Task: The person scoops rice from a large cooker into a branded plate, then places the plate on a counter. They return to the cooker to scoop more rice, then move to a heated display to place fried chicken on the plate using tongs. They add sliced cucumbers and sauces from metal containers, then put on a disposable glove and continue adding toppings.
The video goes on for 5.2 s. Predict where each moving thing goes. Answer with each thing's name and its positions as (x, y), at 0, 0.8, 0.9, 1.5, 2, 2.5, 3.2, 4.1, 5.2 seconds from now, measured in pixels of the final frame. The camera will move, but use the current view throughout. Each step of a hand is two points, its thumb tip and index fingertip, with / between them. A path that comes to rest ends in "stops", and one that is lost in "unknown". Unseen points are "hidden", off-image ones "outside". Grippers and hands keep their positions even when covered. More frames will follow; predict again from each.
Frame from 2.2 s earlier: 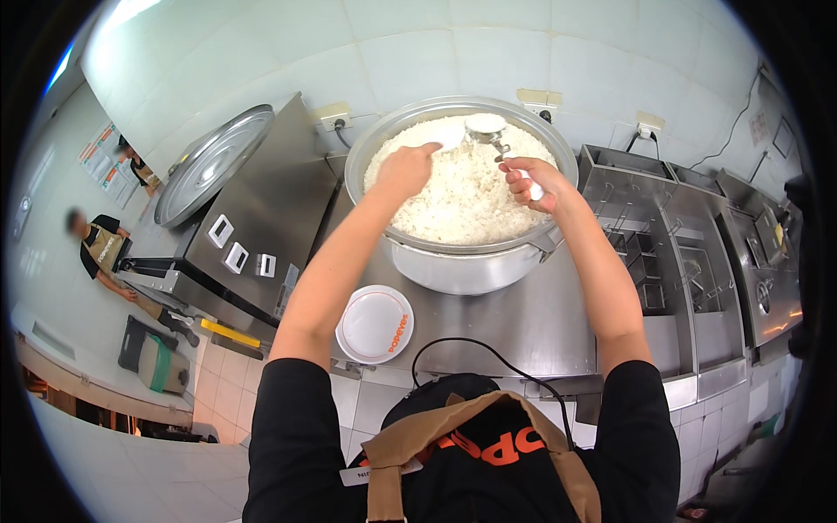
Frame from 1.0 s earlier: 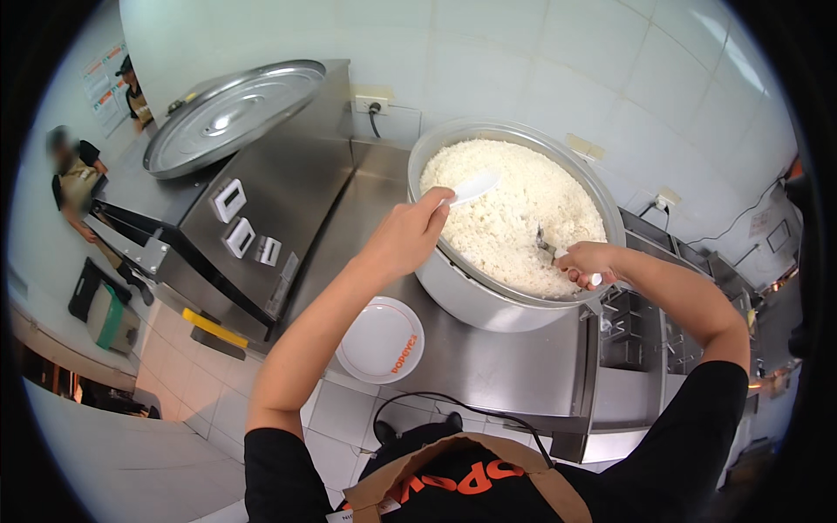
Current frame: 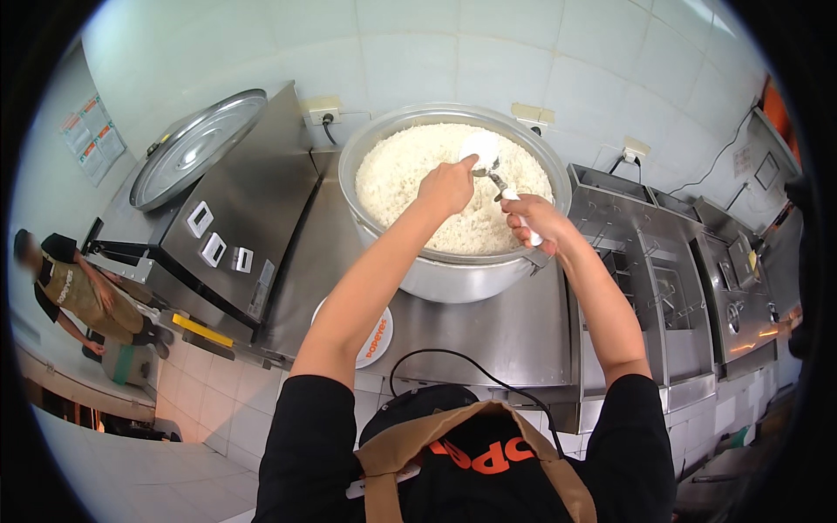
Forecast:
white plastic rice paddle: (477, 152) (513, 153) (485, 126) (455, 172) (432, 145) (474, 127) (455, 104) (258, 288) (312, 333)
metal portion scoop with white handle: (501, 187) (492, 205) (485, 200) (519, 163) (518, 170) (527, 155) (511, 190) (374, 337) (393, 325)
round portion of rice: hidden hidden (466, 171) (507, 132) (499, 130) (518, 118) (489, 147) (352, 337) (368, 346)
left hand: (464, 172)/(474, 160) (478, 164)/(490, 158) (457, 147)/(467, 140) (438, 192)/(446, 180) (423, 157)/(428, 146) (457, 162)/(463, 146) (436, 119)/(442, 118) (259, 315)/(263, 331) (326, 350)/(316, 354)
right hand: (503, 203)/(506, 207) (495, 207)/(493, 214) (493, 212)/(492, 218) (517, 176)/(516, 183) (520, 187)/(518, 194) (528, 165)/(522, 172) (517, 208)/(511, 216) (397, 347)/(392, 339) (412, 351)/(410, 335)

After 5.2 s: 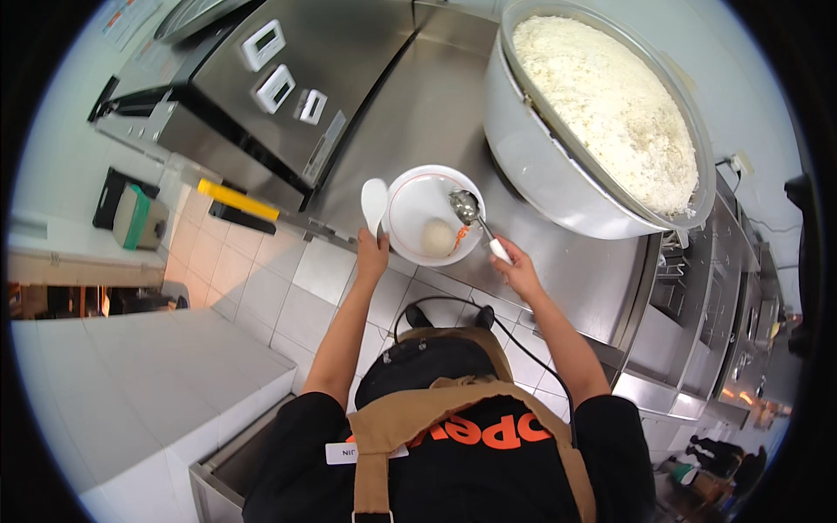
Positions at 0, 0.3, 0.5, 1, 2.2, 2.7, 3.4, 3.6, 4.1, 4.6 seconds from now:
white plastic rice paddle: (374, 209) (379, 204) (368, 210) (494, 294) (736, 344) (744, 343) (741, 350) hidden hidden hidden
metal portion scoop with white handle: (483, 228) (501, 268) (540, 307) (616, 436) (738, 393) (745, 372) (745, 372) hidden hidden hidden
clean white Popeyes plate: (434, 216) (431, 218) (423, 224) (538, 301) (728, 352) (733, 354) (742, 395) (738, 409) (730, 447) (736, 450)
round portion of rice: (438, 238) (433, 239) (426, 245) (521, 312) (719, 363) (724, 365) (744, 396) (741, 405) (735, 441) (740, 444)
left hand: (387, 233)/(373, 235) (391, 227)/(380, 223) (381, 240)/(368, 230) (507, 322)/(498, 310) (731, 360)/(728, 351) (737, 361)/(735, 352) (745, 348)/(745, 339) (754, 365)/(756, 358) (742, 413)/(742, 412) (739, 417)/(740, 416)
right hand: (493, 261)/(493, 241) (502, 300)/(503, 278) (530, 341)/(535, 318) (596, 444)/(601, 434) (728, 403)/(729, 399) (745, 383)/(739, 379) (741, 413)/(738, 409) (734, 426)/(731, 422) (724, 460)/(722, 457) (730, 463)/(729, 458)

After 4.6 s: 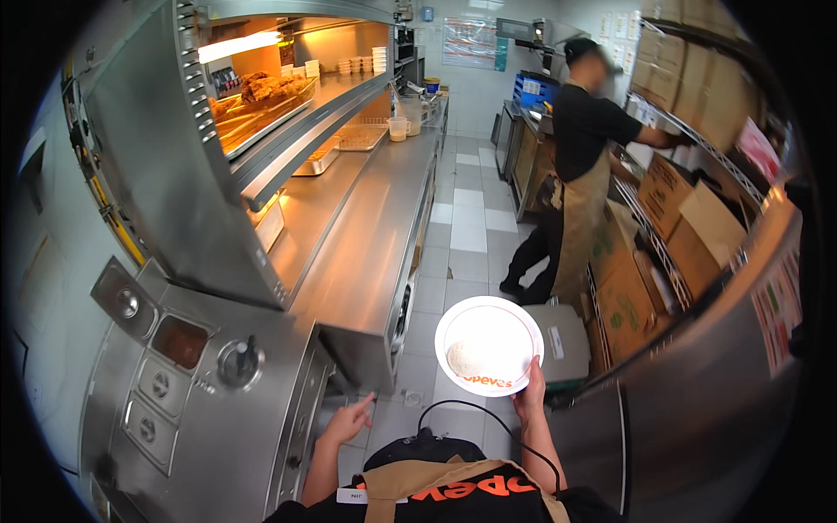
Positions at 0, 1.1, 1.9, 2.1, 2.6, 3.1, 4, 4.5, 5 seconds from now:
clean white Popeyes plate: (489, 346) (365, 80) (296, 87) stops
round portion of rice: (466, 357) (362, 78) (316, 75) (316, 75) (316, 75) (316, 75) (316, 75) hidden hidden
left hand: (370, 414)/(372, 396) (388, 211)/(385, 210) (406, 195)/(399, 195) (405, 195)/(397, 195) (401, 202)/(395, 200) (392, 179)/(383, 175) (459, 71)/(453, 62) (463, 76)/(460, 69) (457, 116)/(456, 115)
right hand: (538, 355)/(520, 355) (383, 78)/(381, 80) (365, 93)/(361, 90) (397, 135)/(395, 135) (414, 167)/(410, 168) (416, 181)/(413, 182) (414, 183)/(410, 184) (455, 196)/(451, 197) (516, 221)/(515, 224)

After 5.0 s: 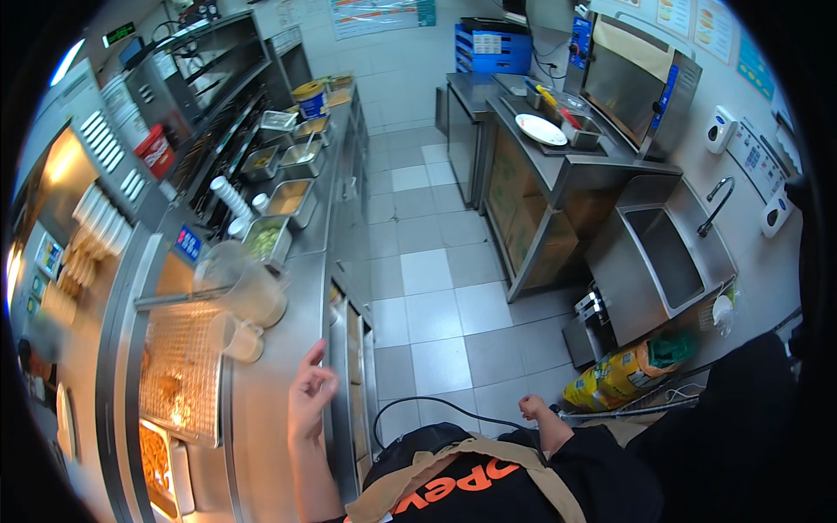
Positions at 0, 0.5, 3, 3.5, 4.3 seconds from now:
white Popeyes plate with crumbs: (540, 129) (540, 129) (276, 392) (273, 372) (315, 147)
left hand: (335, 384)/(333, 369) (345, 244)/(338, 230) (316, 431)/(304, 425) (296, 400)/(286, 395) (293, 168)/(287, 172)
right hand: (517, 404)/(516, 407) (490, 298)/(488, 300) (352, 232)/(354, 254) (370, 226)/(369, 242) (405, 138)/(403, 146)

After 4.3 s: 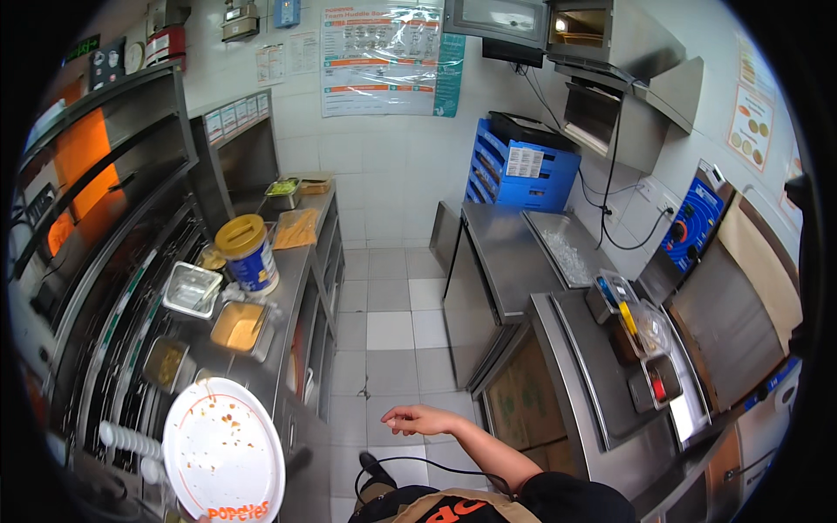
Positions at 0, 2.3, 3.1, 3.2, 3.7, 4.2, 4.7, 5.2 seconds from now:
white Popeyes plate with crumbs: (224, 452) outside hidden hidden hidden hidden hidden hidden
left hand: (195, 512)/(189, 489) outside unknown
right hand: (389, 424)/(383, 423) (92, 294)/(81, 266) unknown

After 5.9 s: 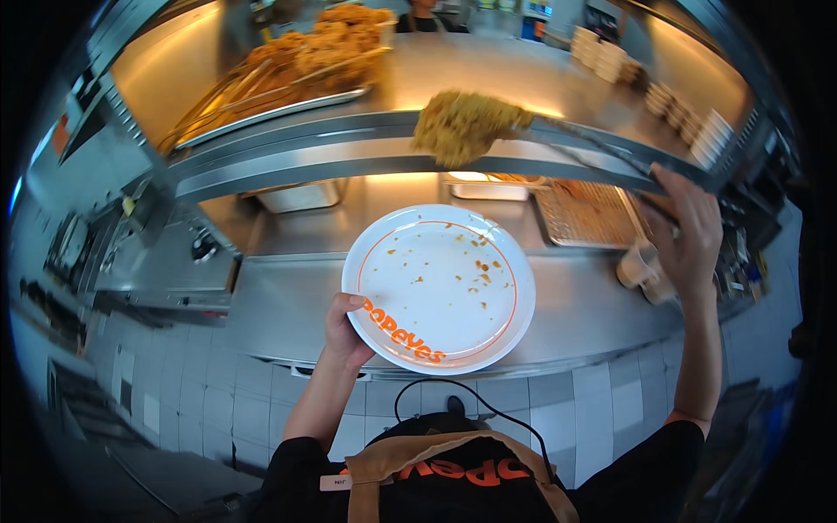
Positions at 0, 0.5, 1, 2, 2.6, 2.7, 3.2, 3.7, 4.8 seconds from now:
white Popeyes plate with crumbs: (438, 289) (667, 342) (710, 345) (696, 366) (698, 340) (701, 331) (728, 326) (745, 337) (749, 427)
metal tongs with dark handle: (595, 154) (726, 395) (739, 386) (693, 259) (710, 255) (722, 254) (741, 308) (768, 331) (755, 429)
fried chicken fillet: (464, 127) (671, 332) (712, 339) (661, 379) (676, 361) (682, 350) (714, 336) (739, 336) (746, 431)
cucumber slices: hidden hidden hidden (685, 267) (701, 251) (714, 251) (733, 329) (735, 333) (747, 432)
left hand: (356, 302)/(391, 271) (635, 338)/(641, 320) (694, 338)/(694, 331) (709, 407)/(692, 392) (701, 378)/(686, 362) (704, 366)/(689, 349) (721, 323)/(717, 315) (743, 319)/(740, 321) (753, 412)/(748, 417)
right hand: (650, 203)/(660, 168) (734, 426)/(750, 407) (734, 406)/(736, 402) (700, 262)/(700, 257) (719, 267)/(717, 260) (732, 269)/(729, 264) (753, 304)/(747, 299) (773, 339)/(771, 332) (755, 418)/(751, 428)

